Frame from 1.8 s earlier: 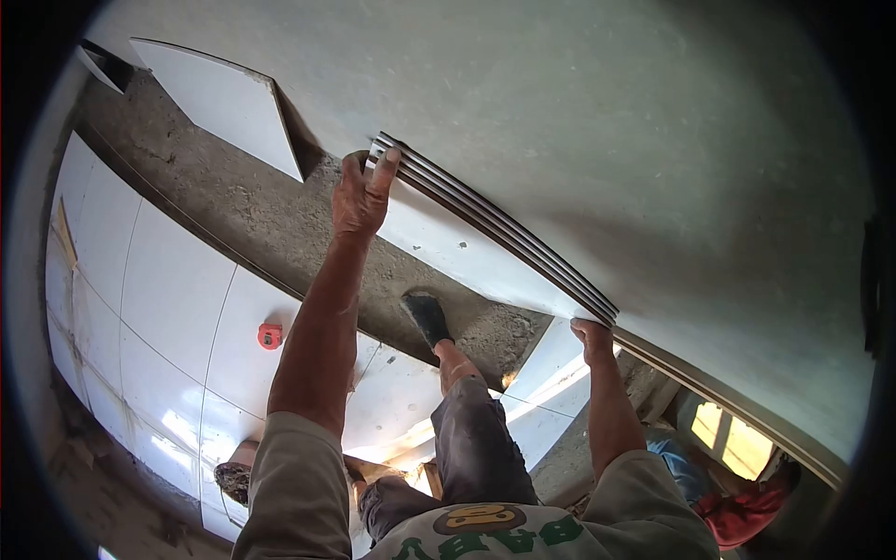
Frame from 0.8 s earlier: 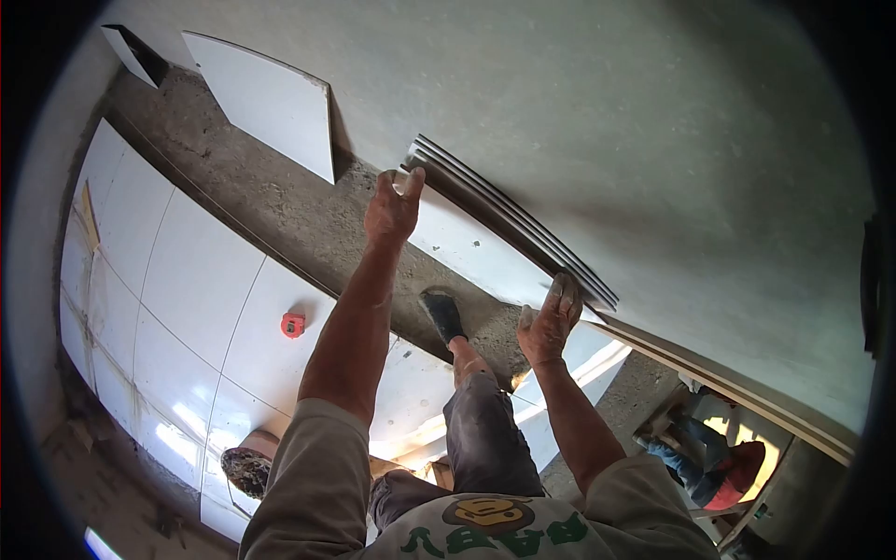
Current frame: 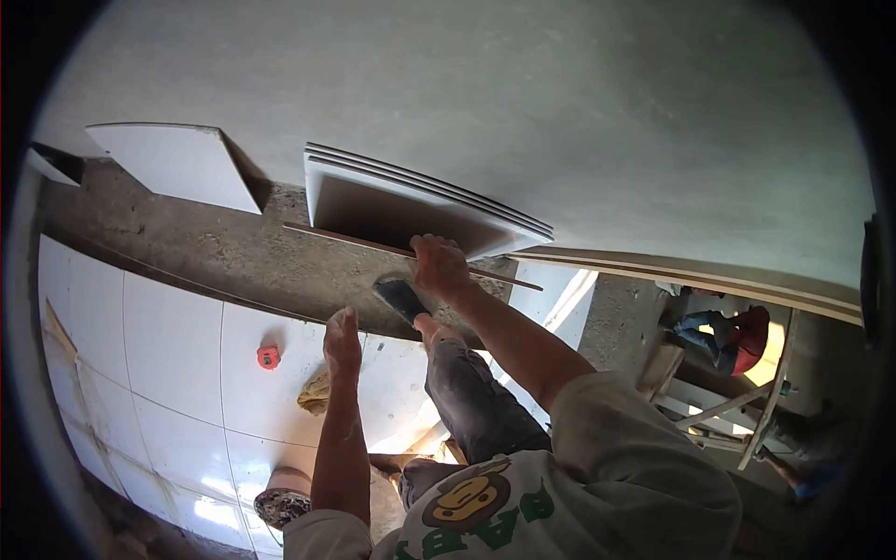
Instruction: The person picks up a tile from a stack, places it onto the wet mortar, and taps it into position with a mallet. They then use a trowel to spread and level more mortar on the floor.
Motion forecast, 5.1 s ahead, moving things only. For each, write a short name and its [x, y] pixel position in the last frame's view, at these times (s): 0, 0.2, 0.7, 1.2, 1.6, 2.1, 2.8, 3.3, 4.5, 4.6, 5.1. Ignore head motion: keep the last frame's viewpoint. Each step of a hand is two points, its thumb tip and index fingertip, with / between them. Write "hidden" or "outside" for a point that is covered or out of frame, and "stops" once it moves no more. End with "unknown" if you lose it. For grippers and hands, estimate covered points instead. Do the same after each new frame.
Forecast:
large white square tile with mortar smudges: [406, 255] [410, 252] [403, 236] [415, 224] [421, 219] [418, 225] [414, 222] [417, 224] [403, 224] [402, 224] [377, 250]
left hand: [350, 308]/[355, 323] [376, 236]/[380, 261] [392, 194]/[386, 226] [400, 178]/[390, 209] [400, 179]/[390, 209] [312, 176]/[304, 172] [308, 191]/[297, 170] [306, 193]/[299, 171] [305, 196]/[300, 175] [306, 196]/[301, 175] [291, 232]/[284, 210]
right hand: [421, 265]/[417, 247] [423, 261]/[418, 237] [435, 248]/[449, 198] [435, 246]/[452, 197] [443, 246]/[456, 200] [536, 252]/[536, 247] [539, 251]/[539, 246] [538, 251]/[536, 248] [458, 259]/[471, 214] [444, 261]/[456, 214] [410, 248]/[413, 227]

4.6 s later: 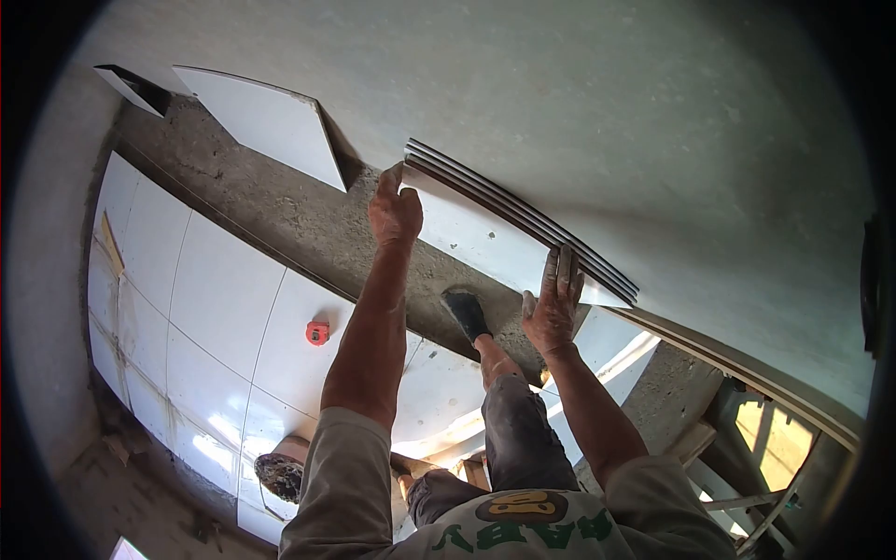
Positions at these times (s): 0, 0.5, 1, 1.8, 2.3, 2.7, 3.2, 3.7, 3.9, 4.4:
large white square tile with mortar smudges: [497, 246] [464, 266] [452, 292] outside outside outside outside stops
left hand: [403, 191]/[401, 168] [378, 224]/[375, 199] [293, 439]/[284, 427] [245, 504]/[261, 473] outside outside outside outside outside outside
right hand: [528, 294]/[555, 251] [498, 273]/[505, 251] [483, 300]/[503, 287] unknown

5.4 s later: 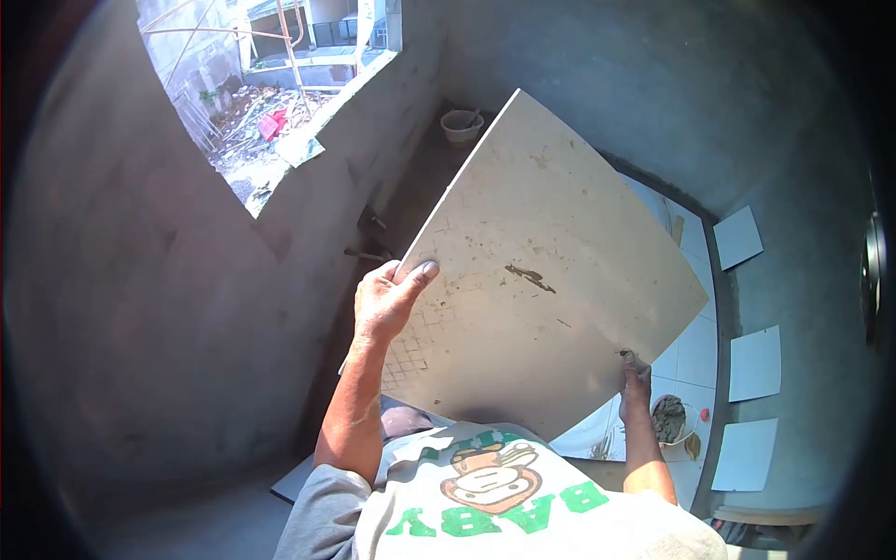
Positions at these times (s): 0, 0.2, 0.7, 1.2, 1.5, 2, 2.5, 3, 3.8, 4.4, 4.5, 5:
large white square tile with mortar smudges: [535, 291] [540, 289] [603, 309] [597, 269] [568, 215] [502, 180] [473, 201] [462, 227] [482, 302] stops
left hand: [432, 268]/[419, 284] [437, 261]/[426, 271] [531, 172]/[508, 181] [560, 120]/[548, 132] [548, 100]/[540, 113] [501, 97]/[498, 108] [508, 137]/[497, 143] [508, 175]/[494, 176] [506, 247]/[501, 254] [506, 253]/[501, 261] stops
right hand: [628, 356]/[636, 350] [624, 367]/[635, 360] [626, 389]/[617, 385] [591, 329]/[585, 328] [556, 243]/[559, 262] [493, 185]/[492, 203] [437, 225]/[430, 228] [416, 238]/[410, 238] [456, 327]/[449, 330] [456, 335]/[449, 337] stops

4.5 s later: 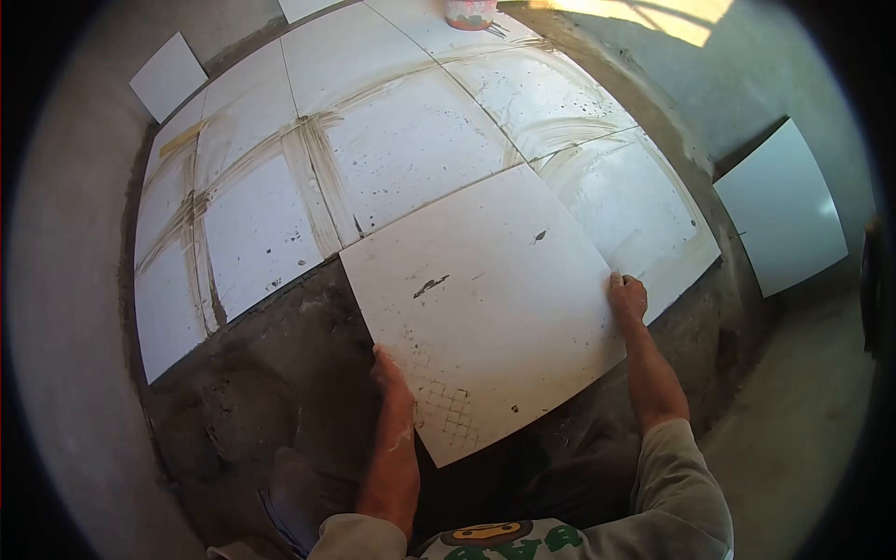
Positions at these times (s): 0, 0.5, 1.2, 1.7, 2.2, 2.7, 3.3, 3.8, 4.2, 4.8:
rubber mallet with wooden handle: hidden hidden hidden hidden hidden hidden hidden hidden [656, 484] [639, 499]
left hand: [374, 344]/[389, 346] [377, 342]/[393, 343] [379, 341]/[394, 347] [374, 343]/[385, 349] [385, 349]/[396, 357] [388, 343]/[399, 355] [389, 344]/[395, 361] [392, 250]/[381, 244] [476, 326]/[457, 305] [492, 328]/[473, 289]
right hand: [616, 273]/[619, 285] [617, 270]/[619, 283] [617, 269]/[619, 282] [615, 271]/[618, 280] [612, 276]/[614, 280] [617, 278]/[617, 282] [611, 278]/[613, 279] [646, 142]/[647, 140] [675, 362]/[675, 362] [644, 498]/[660, 479]

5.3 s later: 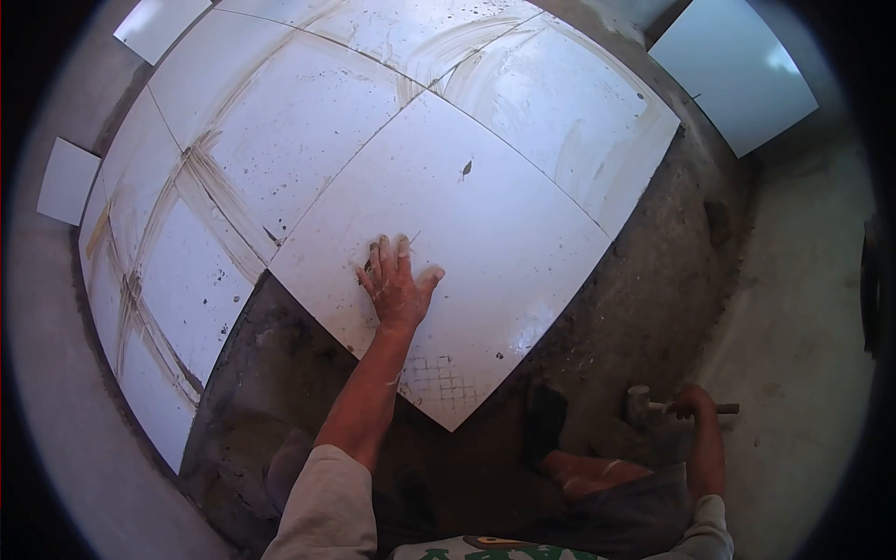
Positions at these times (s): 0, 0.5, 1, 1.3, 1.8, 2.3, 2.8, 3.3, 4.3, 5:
rubber mallet with wooden handle: [666, 407] [529, 192] [444, 187] [432, 194] [461, 239] [450, 245] [457, 233] [542, 289] [538, 313] [512, 284]
left hand: [441, 275]/[403, 240] [444, 276]/[402, 243] [446, 275]/[402, 242] [444, 275]/[399, 245] [419, 271]/[380, 258] [412, 287]/[380, 262] stops
right hand: [664, 414]/[674, 413] [564, 243]/[584, 247] [480, 224]/[503, 234] [478, 233]/[498, 244] [501, 260]/[515, 274] [498, 262]/[509, 276] [492, 273]/[506, 286] [556, 339]/[558, 347] [554, 344]/[549, 373] [531, 332]/[538, 343]

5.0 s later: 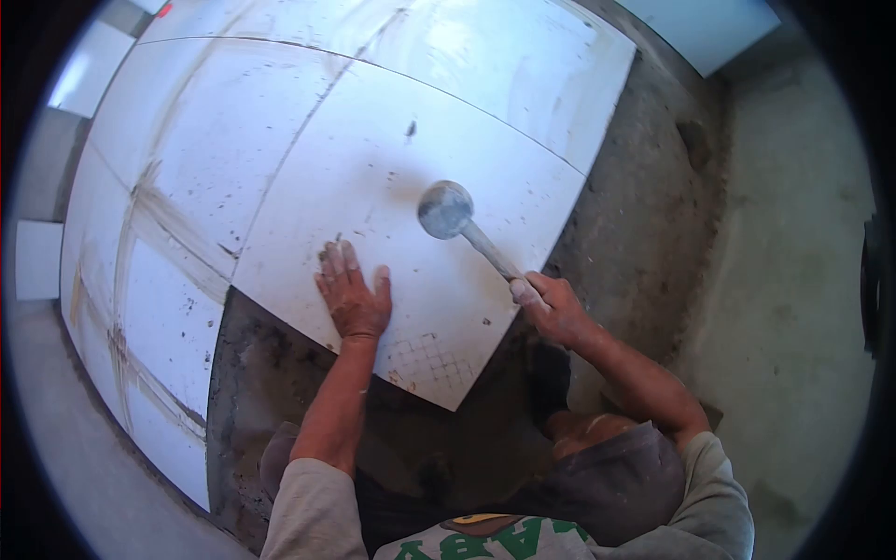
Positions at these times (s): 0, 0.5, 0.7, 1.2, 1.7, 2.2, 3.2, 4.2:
rubber mallet with wooden handle: [476, 241] [459, 169] [455, 179] [456, 140] [391, 182] [324, 245] [390, 237] [398, 220]
left hand: [379, 269]/[340, 243] [382, 272]/[342, 245] [383, 272]/[341, 246] [375, 271]/[335, 250] [368, 274]/[332, 252] [330, 292]/[292, 293] [327, 290]/[290, 290] [263, 263]/[230, 269]
right hand: [513, 290]/[525, 300] [480, 221]/[478, 235] [483, 239]/[491, 254] [467, 218]/[472, 232] [431, 228]/[451, 247] [376, 273]/[400, 263] [434, 263]/[457, 260] [449, 245]/[469, 247]

